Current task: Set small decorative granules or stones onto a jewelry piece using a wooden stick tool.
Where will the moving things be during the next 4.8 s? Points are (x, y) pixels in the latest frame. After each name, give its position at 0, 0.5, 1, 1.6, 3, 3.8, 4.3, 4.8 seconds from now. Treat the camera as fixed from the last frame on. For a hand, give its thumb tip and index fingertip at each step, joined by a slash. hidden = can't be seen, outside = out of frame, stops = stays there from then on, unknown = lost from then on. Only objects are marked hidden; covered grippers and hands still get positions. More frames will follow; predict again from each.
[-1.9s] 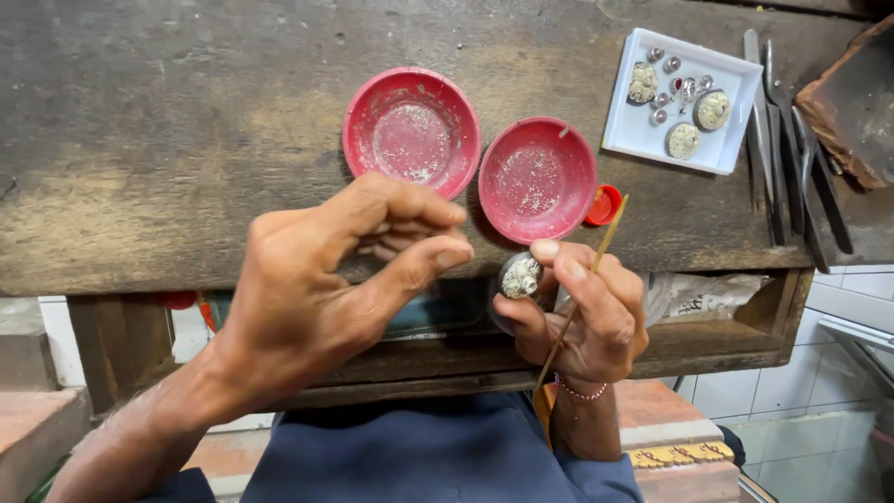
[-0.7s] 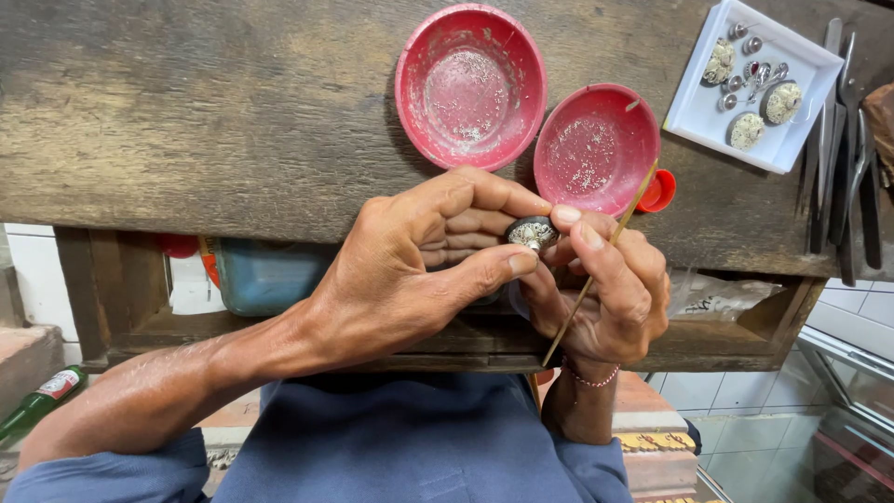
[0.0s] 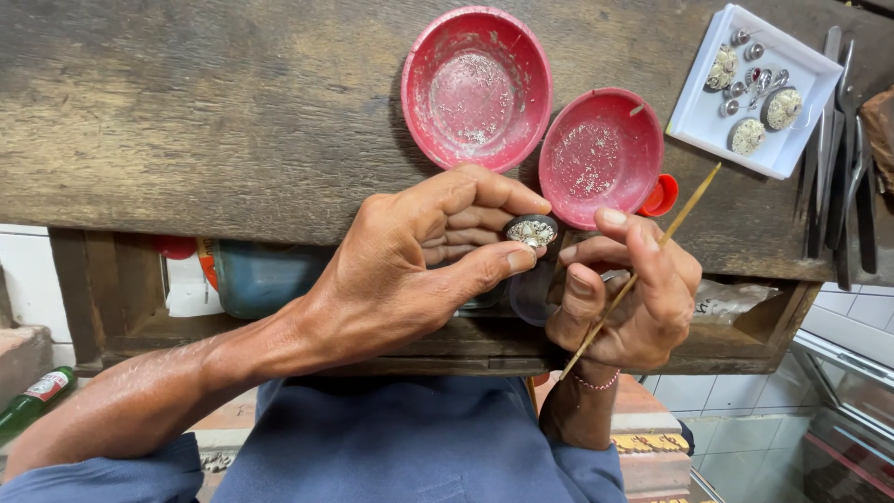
thin wooden stick: (640, 271) (643, 271) (660, 277) (776, 305) (821, 279) (818, 274) (820, 271) (739, 320)
right hand: (596, 269)/(644, 238) (604, 269)/(642, 243) (631, 268)/(661, 238) (768, 290)/(800, 230) (751, 213)/(728, 214) (752, 213)/(732, 212) (779, 229)/(755, 234) (679, 272)/(661, 258)

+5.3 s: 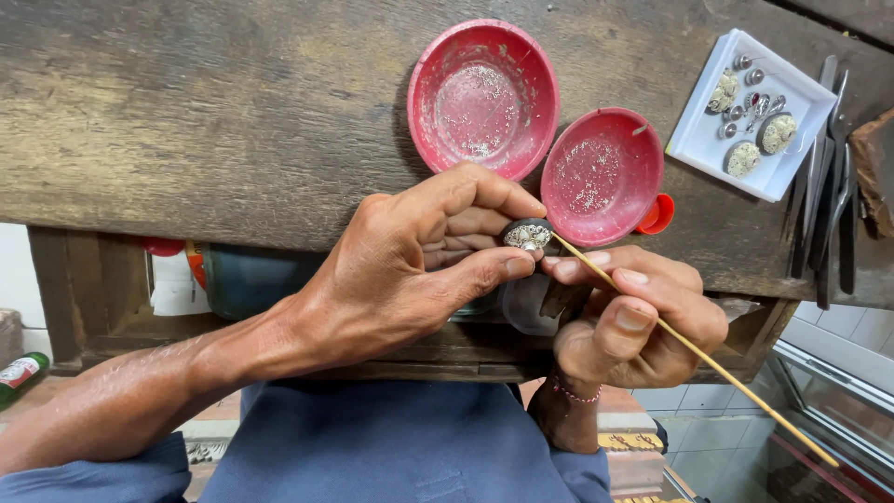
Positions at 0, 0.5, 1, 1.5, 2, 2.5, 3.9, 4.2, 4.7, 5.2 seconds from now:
thin wooden stick: (694, 348) (688, 351) (684, 351) (681, 350) (684, 353) (736, 356) (786, 311) (792, 315) (792, 319) (725, 331)
right hand: (644, 306)/(637, 281) (632, 306)/(626, 284) (627, 306)/(622, 282) (623, 300)/(619, 283) (623, 303)/(618, 285) (687, 308)/(668, 287) (736, 243)/(710, 243) (746, 248)/(719, 247) (764, 278)/(733, 273) (667, 294)/(655, 279)

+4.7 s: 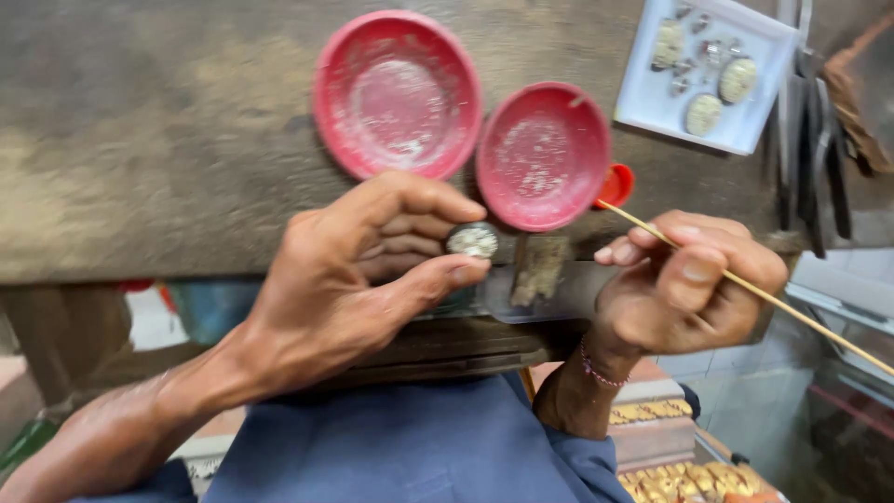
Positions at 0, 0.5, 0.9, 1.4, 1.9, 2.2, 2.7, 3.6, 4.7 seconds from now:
oval silver filigree jewelry piece on dark base: (472, 242) (464, 245) (463, 248) (463, 248) (462, 250) (461, 255) (432, 258) (419, 248) (414, 252)
thin wooden stick: (749, 286) (668, 310) (660, 310) (655, 303) (650, 285) (693, 295) (631, 247) (571, 218) (563, 220)
left hand: (477, 278)/(474, 220) (472, 279)/(472, 224) (472, 281)/(472, 225) (473, 281)/(470, 225) (473, 281)/(470, 227) (467, 283)/(470, 233) (437, 280)/(445, 237) (420, 277)/(419, 237) (403, 279)/(416, 248)
right hand: (713, 246)/(689, 243) (604, 279)/(599, 262) (594, 281)/(586, 263) (588, 273)/(581, 258) (595, 259)/(582, 254) (631, 255)/(618, 240) (584, 213)/(612, 201) (493, 167)/(514, 167) (481, 168)/(496, 171)

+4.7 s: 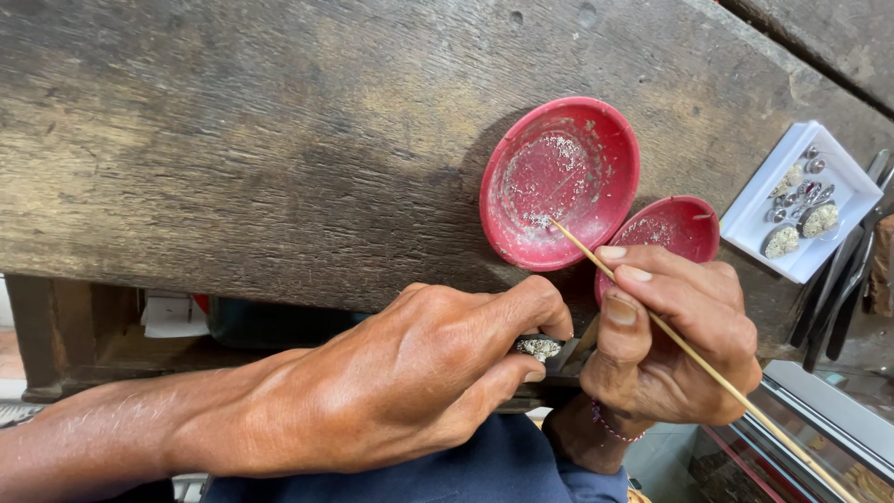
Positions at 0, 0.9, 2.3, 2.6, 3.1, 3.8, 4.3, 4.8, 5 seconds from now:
oval silver filigree jewelry piece on dark base: (538, 348) (536, 348) (566, 348) stops
thin wooden stick: (710, 369) (704, 372) (721, 451) (709, 444) (701, 447) (700, 445) (714, 446) (713, 435) (715, 437)
left hand: (516, 369)/(547, 349) (515, 368)/(545, 346) (562, 375)/(575, 339) (563, 373)/(572, 337) stops
right hand: (626, 282)/(633, 284) (616, 285)/(631, 287) (688, 415)/(690, 403) (676, 408)/(677, 396) (664, 409)/(666, 397) (667, 408)/(668, 391) (670, 407)/(664, 388) (671, 400)/(661, 379) (674, 403)/(662, 381)

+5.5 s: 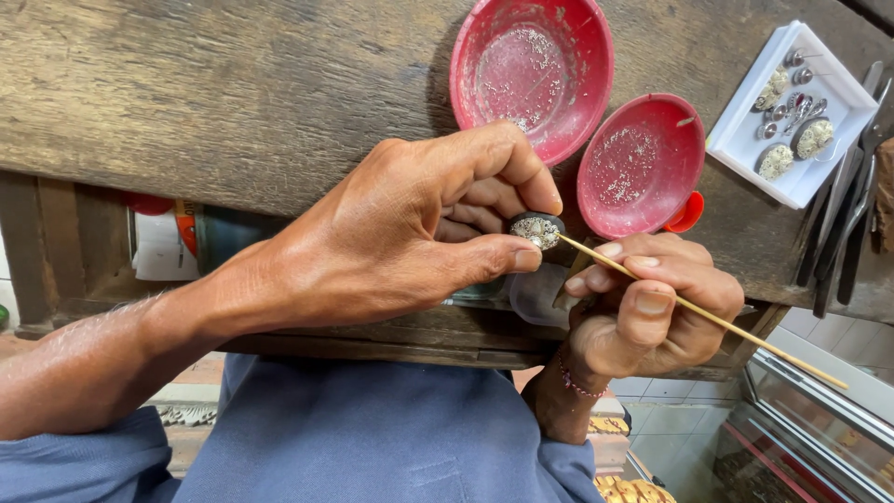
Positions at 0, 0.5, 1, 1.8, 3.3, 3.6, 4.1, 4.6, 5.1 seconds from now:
oval silver filigree jewelry piece on dark base: (536, 232) (536, 230) (547, 226) (549, 225) (549, 226) (552, 221) (551, 227) stops
thin wooden stick: (703, 312) (703, 310) (787, 320) (777, 293) (775, 290) (785, 290) (756, 345) (724, 333) (725, 332)
left hand: (536, 262)/(542, 220) (535, 261)/(544, 219) (541, 258)/(553, 214) (539, 255)/(555, 209) (540, 258)/(558, 209) (542, 254)/(566, 203) (547, 261)/(559, 211) stops
right hand: (658, 282)/(644, 271) (663, 281)/(649, 269) (746, 279)/(731, 271) (712, 236)/(702, 241) (710, 234)/(702, 238) (726, 244)/(714, 244) (707, 303)/(690, 290) (671, 290)/(654, 277) (666, 286)/(653, 272)

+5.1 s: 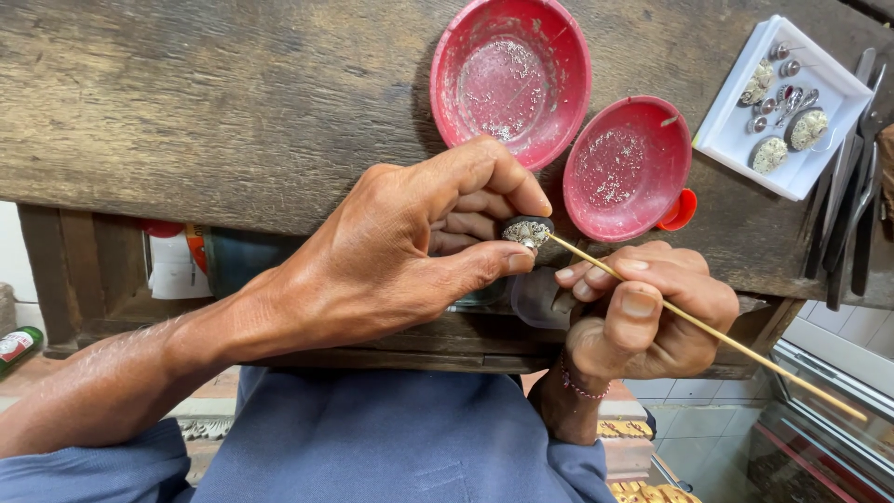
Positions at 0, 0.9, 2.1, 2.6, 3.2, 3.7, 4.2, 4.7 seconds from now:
thin wooden stick: (708, 328) (709, 324) (709, 323) (709, 322) (771, 308) (772, 286) (765, 280) (761, 279)
left hand: (527, 269)/(533, 216) (525, 267)/(534, 217) (525, 269)/(533, 218) (528, 266)/(535, 218) (528, 264)/(539, 215) (530, 255)/(549, 203) stops
right hand: (647, 285)/(638, 271) (647, 283)/(634, 270) (653, 284)/(640, 272) (656, 286)/(645, 272) (731, 261)/(714, 260) (711, 233)/(704, 243) (702, 229)/(698, 237) (699, 228)/(695, 236)

